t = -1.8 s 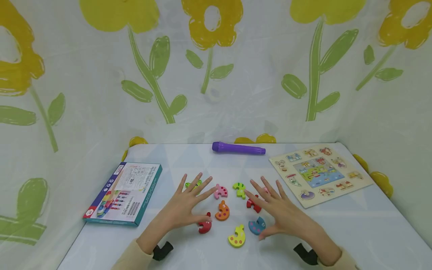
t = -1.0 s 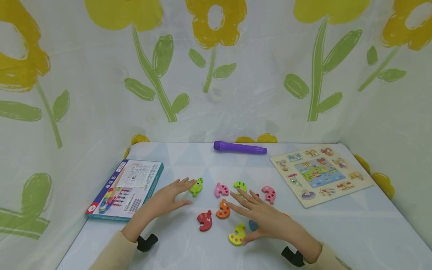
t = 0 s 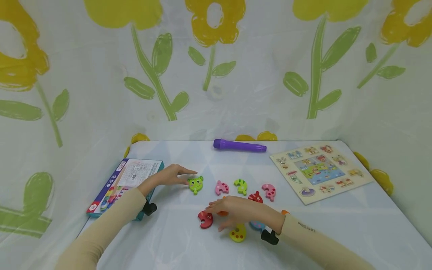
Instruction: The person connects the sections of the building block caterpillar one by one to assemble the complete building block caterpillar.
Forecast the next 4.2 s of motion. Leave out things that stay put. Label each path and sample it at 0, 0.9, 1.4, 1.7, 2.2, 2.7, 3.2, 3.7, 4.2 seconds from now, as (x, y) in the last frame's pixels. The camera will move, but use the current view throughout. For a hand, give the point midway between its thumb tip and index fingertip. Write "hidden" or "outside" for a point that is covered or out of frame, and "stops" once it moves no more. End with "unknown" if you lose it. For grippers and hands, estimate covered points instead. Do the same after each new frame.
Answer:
red caterpillar block numbered 2: (206, 219) (206, 219) (206, 219) (206, 216) (205, 206) (203, 201) (202, 197) stops
left hand: (192, 179) (195, 183) (193, 184) (192, 186) (190, 187) (189, 189) stops
right hand: (210, 223) (202, 222) (202, 221) (203, 216) (202, 208) (200, 203) (198, 199) stops

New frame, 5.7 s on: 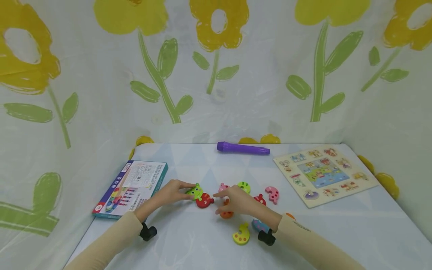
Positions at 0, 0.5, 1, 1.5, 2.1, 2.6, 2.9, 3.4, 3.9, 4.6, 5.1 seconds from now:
red caterpillar block numbered 2: (204, 201) (204, 202) (203, 202) (202, 203) (202, 206) (202, 208) stops
orange dotted caterpillar block: (227, 211) (227, 211) (227, 210) (225, 212) (218, 212) (213, 212) (212, 211) (211, 212) stops
left hand: (194, 193) (197, 193) (198, 193) (199, 195) (199, 196) (199, 198) (199, 198) (199, 199) stops
right hand: (213, 207) (224, 210) (224, 211) (222, 212) (214, 212) (210, 212) (210, 211) (209, 213) (209, 215) (218, 207) (226, 199)

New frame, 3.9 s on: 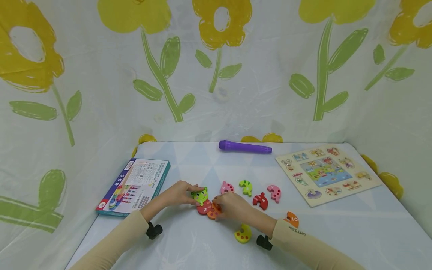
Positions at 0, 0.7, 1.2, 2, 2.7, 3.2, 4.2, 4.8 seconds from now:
pink dotted caterpillar block: (227, 188) (227, 188) (227, 188) (228, 189) (228, 189) (228, 189) (224, 195) (219, 197)
right hand: (212, 213) (220, 206) (228, 197) (227, 192) (225, 190) (226, 191) (222, 196) (218, 199)

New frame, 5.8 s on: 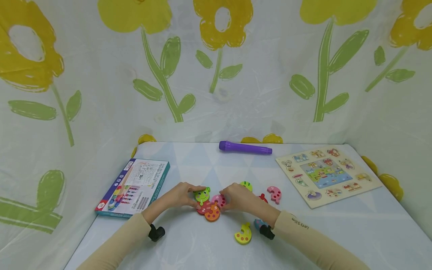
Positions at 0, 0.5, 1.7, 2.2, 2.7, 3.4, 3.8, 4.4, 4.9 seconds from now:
right hand: (219, 204) (220, 204) (225, 201) (231, 202) (236, 206) (241, 208) (242, 209) (245, 215) (245, 223)

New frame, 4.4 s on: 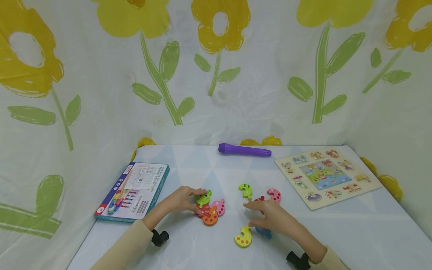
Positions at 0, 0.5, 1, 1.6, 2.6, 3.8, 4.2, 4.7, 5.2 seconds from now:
green striped caterpillar block: (246, 191) (246, 191) (246, 191) (246, 191) (246, 191) (245, 189) (244, 190) (239, 194) (234, 198)
right hand: (245, 217) (245, 225) (246, 235) (239, 236) (250, 210) (243, 194) (241, 194) (237, 198) (233, 201)

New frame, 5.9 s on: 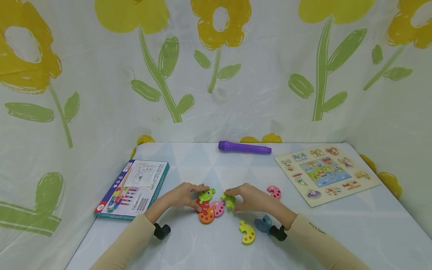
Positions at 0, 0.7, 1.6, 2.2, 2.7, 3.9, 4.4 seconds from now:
right hand: (227, 204) (224, 206) (225, 208) (234, 203) (245, 203) (263, 220) (263, 227)

